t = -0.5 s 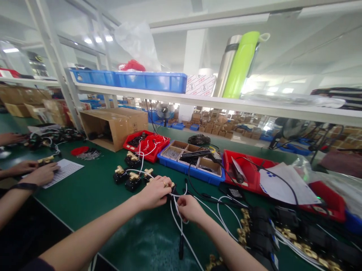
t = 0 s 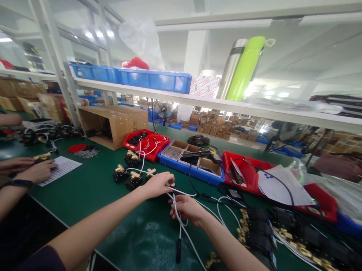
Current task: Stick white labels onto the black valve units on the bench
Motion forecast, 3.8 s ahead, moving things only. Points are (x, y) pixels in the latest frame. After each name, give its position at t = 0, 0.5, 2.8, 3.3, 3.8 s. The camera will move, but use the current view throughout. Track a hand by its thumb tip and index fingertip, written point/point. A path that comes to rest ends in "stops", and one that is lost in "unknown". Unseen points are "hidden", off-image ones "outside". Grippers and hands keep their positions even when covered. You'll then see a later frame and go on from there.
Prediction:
row of black valve units with brass fittings: (257, 237) (257, 237) outside outside outside
left hand: (172, 188)/(172, 184) (173, 186)/(171, 182) (275, 214)/(260, 198) (276, 223)/(260, 200) (289, 239)/(264, 214)
right hand: (168, 204)/(167, 207) (171, 232)/(168, 232) outside unknown

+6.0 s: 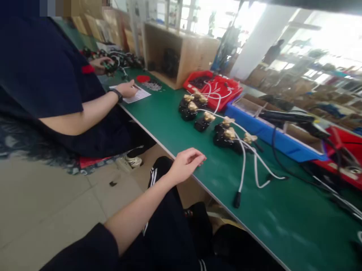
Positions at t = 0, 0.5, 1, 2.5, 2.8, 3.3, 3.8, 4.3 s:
black valve unit with brass fitting and white cable: (226, 139) (226, 139) (226, 139) (230, 147) (242, 158) (249, 163) (254, 167) (254, 167)
black valve unit with brass fitting and white cable: (247, 143) (247, 143) (247, 143) (259, 156) (269, 167) (267, 167) (271, 165) (280, 172)
black valve unit with brass fitting and white cable: (225, 126) (225, 126) (225, 126) (225, 126) (225, 126) (225, 126) (247, 139) (251, 146)
left hand: (203, 156)/(205, 161) (203, 158)/(204, 164) (218, 139)/(219, 128) (229, 155)/(231, 143) (243, 169)/(243, 149) (245, 174)/(251, 151) (290, 162)/(285, 153) (279, 165)/(280, 165)

